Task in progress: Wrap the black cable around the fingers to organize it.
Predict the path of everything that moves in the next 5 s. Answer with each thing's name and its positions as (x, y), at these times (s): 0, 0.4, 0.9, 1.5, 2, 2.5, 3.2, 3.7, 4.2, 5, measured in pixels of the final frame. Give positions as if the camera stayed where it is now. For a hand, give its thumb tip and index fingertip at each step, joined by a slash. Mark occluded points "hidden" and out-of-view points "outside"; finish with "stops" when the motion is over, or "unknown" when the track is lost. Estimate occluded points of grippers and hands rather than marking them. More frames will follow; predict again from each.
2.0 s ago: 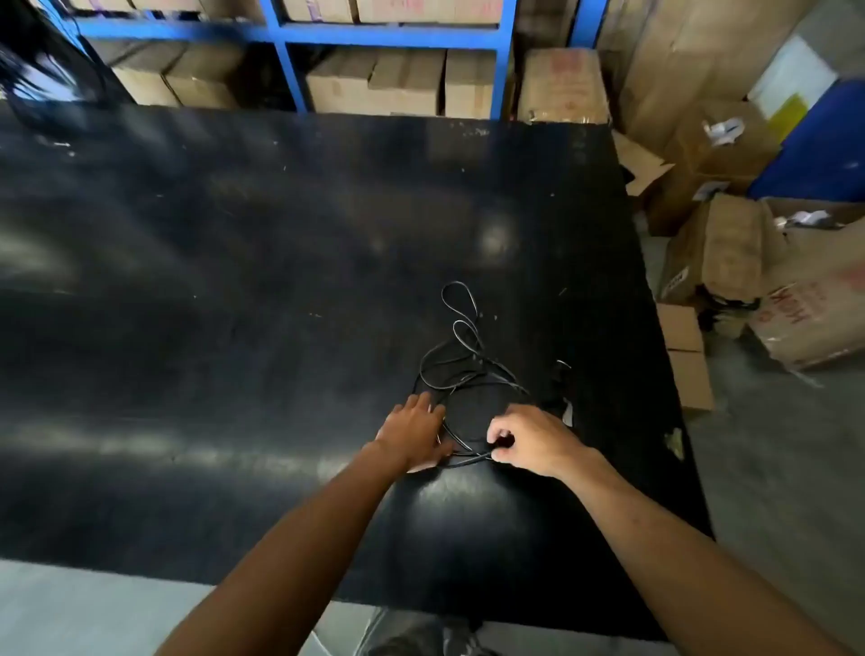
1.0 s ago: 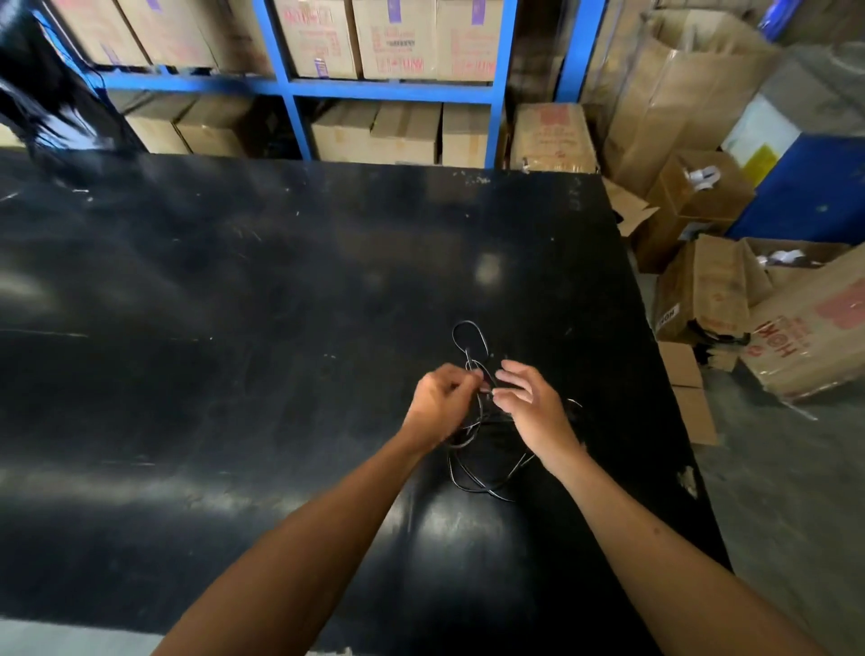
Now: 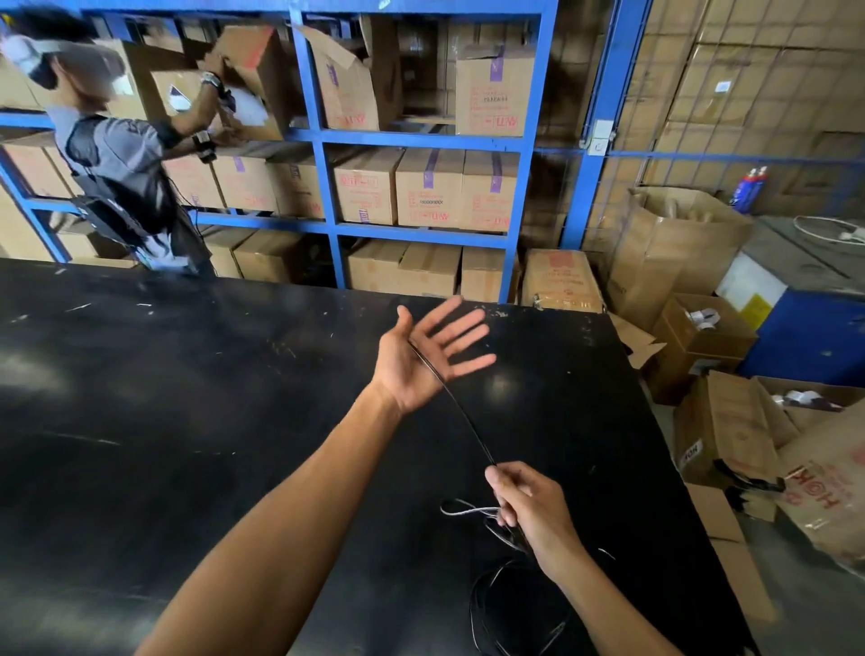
black cable: (500, 521) (533, 522) (494, 497) (483, 491) (496, 435) (446, 364) (431, 411) (436, 322) (420, 286) (415, 283)
left hand: (413, 308)/(472, 309) (457, 357)/(502, 396) (379, 307)/(418, 314) (439, 314)/(501, 335) (404, 319)/(433, 329) (375, 252)/(426, 242) (417, 350)/(450, 368) (377, 264)/(425, 258) (347, 239)/(398, 225) (356, 240)/(411, 227)
right hand: (486, 473)/(487, 484) (500, 401)/(511, 417) (468, 424)/(459, 431) (486, 404)/(495, 454) (480, 407)/(481, 417) (470, 424)/(462, 464) (485, 341)/(477, 361) (468, 410)/(454, 435) (471, 424)/(469, 443) (469, 422)/(460, 444)

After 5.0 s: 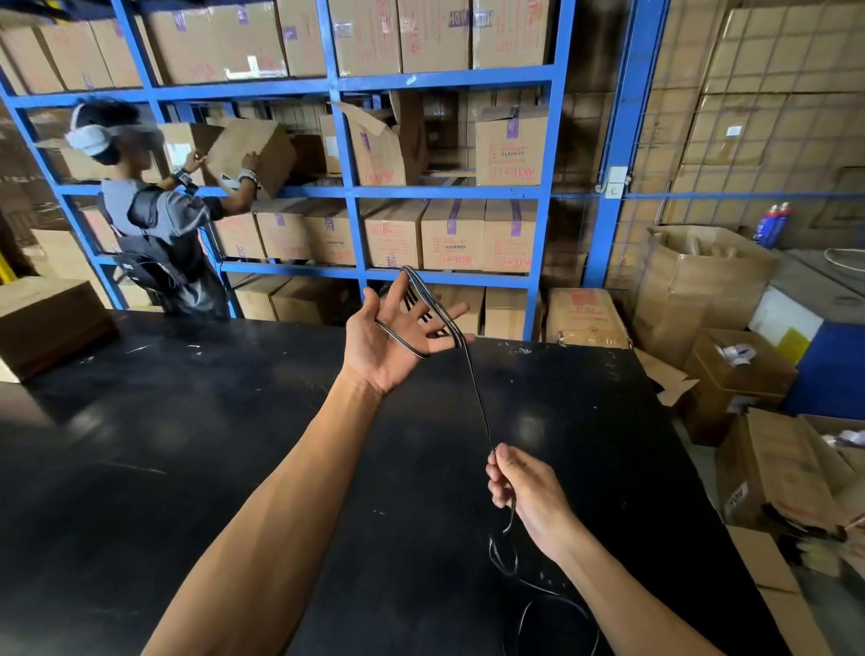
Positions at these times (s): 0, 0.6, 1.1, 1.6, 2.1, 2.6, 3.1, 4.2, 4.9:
black cable: (443, 318) (474, 469) (450, 363) (483, 441) (445, 402) (446, 349) (463, 441) (469, 451) (467, 385)
left hand: (392, 282)/(439, 270) (473, 404)/(506, 434) (409, 330)/(452, 326) (464, 368)/(524, 392) (416, 353)/(445, 368) (402, 305)/(451, 301) (445, 386)/(484, 405) (454, 391)/(497, 415) (434, 337)/(486, 342)
right hand: (495, 446)/(487, 467) (504, 387)/(506, 413) (484, 443)/(466, 464) (507, 427)/(503, 430) (505, 382)/(493, 394) (482, 440)/(474, 465) (505, 365)/(513, 385) (492, 386)/(502, 384) (489, 439)/(484, 448)

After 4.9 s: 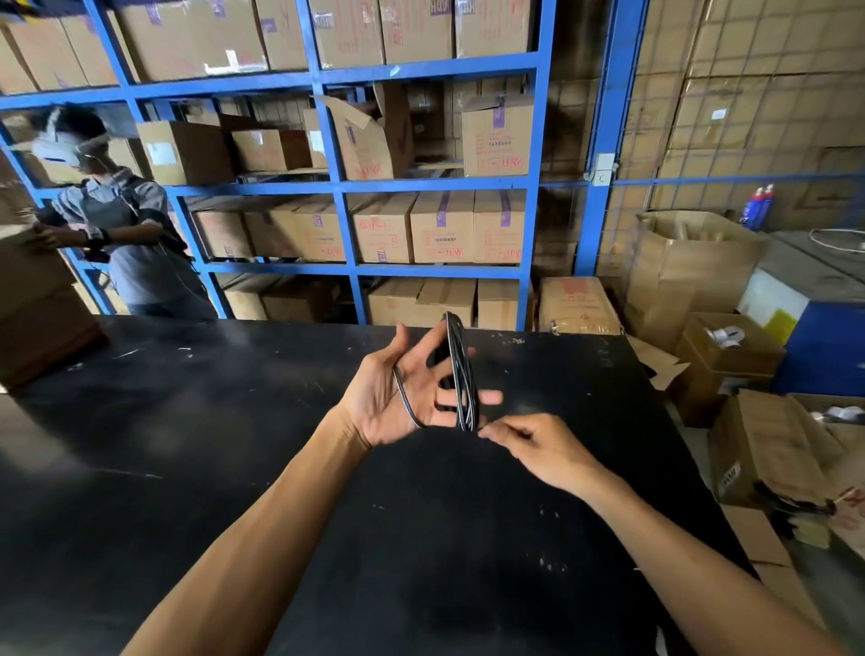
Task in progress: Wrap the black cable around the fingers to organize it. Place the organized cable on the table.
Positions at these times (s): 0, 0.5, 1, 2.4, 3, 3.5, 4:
black cable: (461, 376) (481, 455) (478, 412) (486, 421) (504, 452) (547, 505) (607, 576)
left hand: (425, 329)/(478, 333) (471, 388)/(514, 415) (445, 364)/(483, 372) (467, 387)/(486, 434) (485, 445)/(490, 462) (516, 493)/(525, 508) (574, 558)/(580, 577)
right hand: (484, 429)/(480, 438) (493, 380)/(497, 377) (478, 400)/(480, 389) (482, 404)/(476, 418) (521, 435)/(518, 449) (616, 529)/(613, 536) (645, 627)/(660, 618)

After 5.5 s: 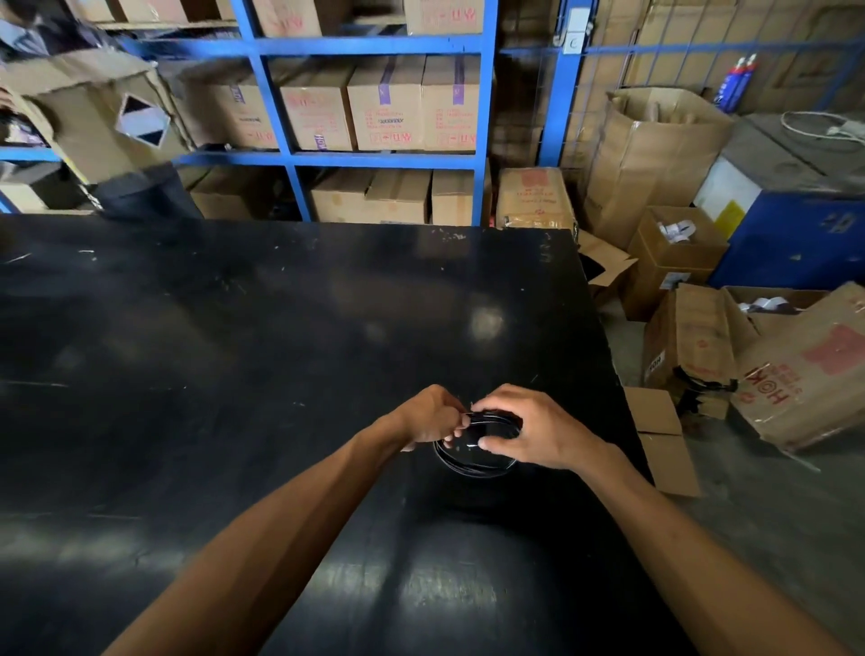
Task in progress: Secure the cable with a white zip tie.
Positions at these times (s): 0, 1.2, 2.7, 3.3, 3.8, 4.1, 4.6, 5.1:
black cable: (476, 446) (490, 424) (491, 421) (500, 424) (501, 422) (499, 423) (497, 424) (511, 438)
white zip tie: (476, 422) (502, 399) (487, 433) (514, 439) hidden hidden hidden (496, 448)
white zip tie: hidden hidden hidden (508, 409) (504, 393) (505, 382) (513, 389) (530, 409)
left hand: (458, 421)/(460, 437) (461, 419)/(470, 406) (472, 410)/(467, 426) (494, 405)/(503, 415) (510, 415)/(507, 418) (506, 423)/(512, 410) (503, 433)/(514, 423) (482, 372)/(485, 398)
right hand: (483, 441)/(472, 408) (508, 389)/(517, 367) (537, 458)/(538, 457) (517, 424)/(513, 418) (526, 412)/(521, 418) (517, 418)/(517, 414) (530, 406)/(523, 398) (544, 416)/(527, 405)

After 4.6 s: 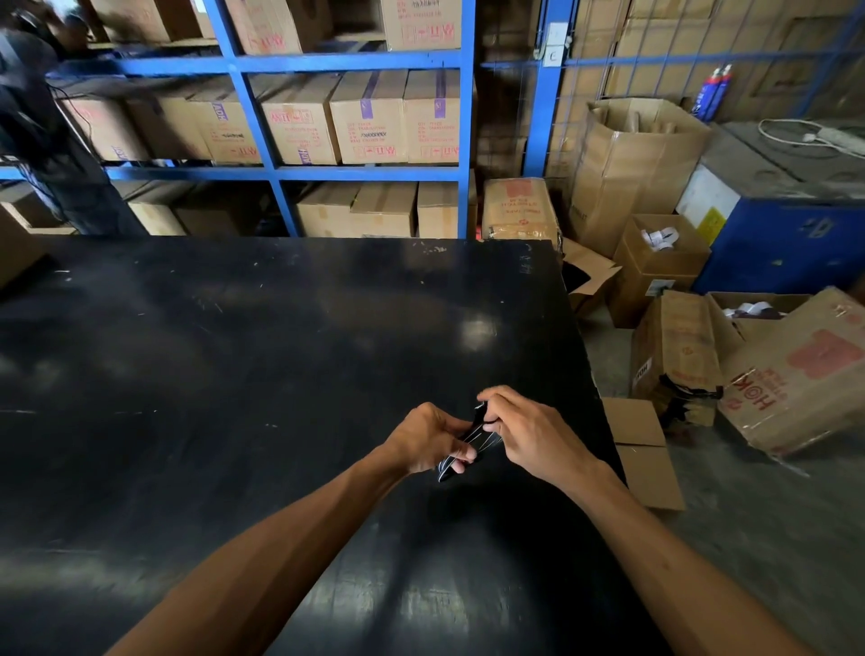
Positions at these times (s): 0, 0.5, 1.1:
black cable: (466, 446) (480, 460) (475, 439)
white zip tie: hidden (462, 473) (450, 429)
white zip tie: (481, 410) (499, 431) (506, 441)
left hand: (473, 455)/(484, 445) (450, 392)/(456, 418) (457, 441)/(454, 440)
right hand: (500, 426)/(492, 419) (515, 436)/(497, 426) (515, 445)/(507, 435)

